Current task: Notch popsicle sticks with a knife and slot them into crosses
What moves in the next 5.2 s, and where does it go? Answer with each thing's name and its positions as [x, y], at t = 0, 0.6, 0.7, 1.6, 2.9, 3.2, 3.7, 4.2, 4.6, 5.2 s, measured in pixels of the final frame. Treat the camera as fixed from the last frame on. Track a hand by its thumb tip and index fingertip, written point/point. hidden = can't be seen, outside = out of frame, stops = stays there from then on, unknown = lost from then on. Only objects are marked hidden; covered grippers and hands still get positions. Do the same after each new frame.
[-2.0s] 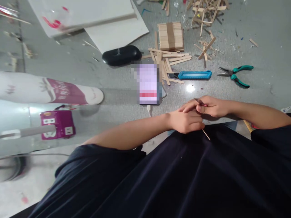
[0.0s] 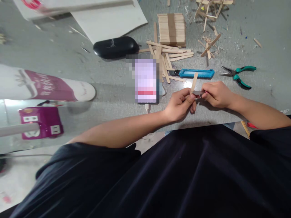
wooden popsicle stick: [193, 87] [193, 86] [195, 86] [200, 96] [201, 99] [203, 101] [202, 104] [199, 101] [198, 101] [196, 100]
pink folding knife: [203, 95] [205, 90] [206, 88] [216, 85] [211, 90] stops
blue utility knife: [192, 74] [192, 74] [192, 74] [192, 74] [193, 75] [194, 73] [220, 63] [238, 79] [231, 88] [233, 93]
left hand: [197, 94]/[196, 101] [197, 94]/[199, 99] [197, 94]/[200, 99] [201, 101]/[189, 113] [197, 102]/[186, 114] [200, 104]/[187, 115] [199, 107]/[192, 115] [199, 107]/[196, 101] [196, 122]/[199, 107] [190, 120]/[196, 102]
right hand: [201, 96]/[204, 96] [201, 92]/[199, 87] [202, 90]/[201, 86] [211, 87]/[212, 88] [198, 82]/[194, 76] [201, 78]/[196, 73] [232, 49]/[236, 56] [261, 60]/[243, 72] [237, 80]/[227, 82] [238, 90]/[231, 94]

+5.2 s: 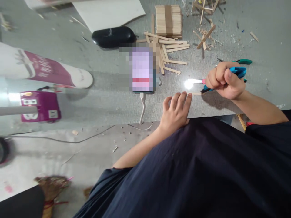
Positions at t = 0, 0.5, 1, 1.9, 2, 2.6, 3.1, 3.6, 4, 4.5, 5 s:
wooden popsicle stick: [192, 93] [196, 96] stops
blue utility knife: [223, 80] [216, 84] [215, 84] [215, 86] [215, 85] [213, 86] [213, 88] [214, 87] [215, 89] stops
left hand: [186, 113]/[191, 95] [189, 112]/[198, 97] [187, 110]/[199, 98] [188, 111]/[194, 96] stops
right hand: [226, 74]/[224, 84] [226, 74]/[221, 89] [226, 73]/[222, 89] [228, 82]/[223, 93] [229, 81]/[223, 93] [225, 85]/[222, 94] [226, 89]/[221, 97] [222, 86]/[221, 95] [221, 91]/[220, 96] [224, 89]/[223, 97] [219, 96]/[221, 100]

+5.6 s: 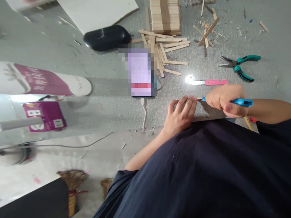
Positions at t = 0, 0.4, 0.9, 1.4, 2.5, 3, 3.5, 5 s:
blue utility knife: [225, 101] [225, 100] [218, 91] [214, 97] [212, 99] [216, 97] [221, 95] [219, 98]
left hand: [189, 111]/[198, 99] [189, 110]/[196, 99] [193, 116]/[198, 98] [194, 125]/[205, 100] [196, 125]/[206, 100] [196, 124]/[207, 100] [196, 125]/[208, 100] [197, 121]/[207, 99]
right hand: [223, 112]/[231, 112] [224, 106]/[231, 108] [210, 95]/[218, 98] [214, 107]/[220, 108] [212, 112]/[223, 113] unknown

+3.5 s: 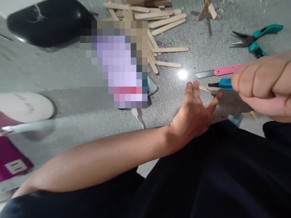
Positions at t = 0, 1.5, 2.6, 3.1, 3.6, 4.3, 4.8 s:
blue utility knife: [255, 83] [251, 88] hidden hidden [247, 98] [254, 65] hidden
left hand: [207, 124]/[219, 93] [208, 120]/[220, 92] [211, 116]/[217, 92] [209, 112]/[216, 92] [209, 113]/[217, 91] [206, 128]/[217, 94] [205, 128]/[215, 95]
right hand: outside/[280, 96] [253, 169]/[248, 125] unknown

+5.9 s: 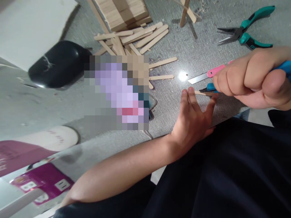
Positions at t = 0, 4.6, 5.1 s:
blue utility knife: [248, 78] [250, 92] [252, 94]
right hand: [262, 81]/[260, 94] [279, 120]/[266, 109] outside/[254, 115]

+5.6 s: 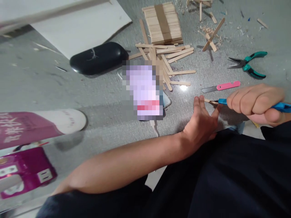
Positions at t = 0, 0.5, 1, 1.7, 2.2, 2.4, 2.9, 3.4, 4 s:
blue utility knife: [252, 104] [255, 102] [257, 90] [249, 98] [249, 109] [247, 113] [243, 107] [245, 102] [242, 93]
left hand: [214, 133]/[219, 103] [214, 133]/[221, 103] [214, 133]/[220, 103] [213, 134]/[219, 103] [212, 133]/[218, 102] [215, 128]/[217, 103] [212, 121]/[215, 105] [211, 123]/[219, 103] [212, 133]/[218, 102]
right hand: outside/[256, 124] [280, 113]/[264, 115] outside/[286, 95] [279, 105]/[263, 112] [266, 124]/[258, 124] [252, 136]/[264, 129] [257, 124]/[269, 120] [259, 116]/[266, 115] [212, 114]/[226, 110]

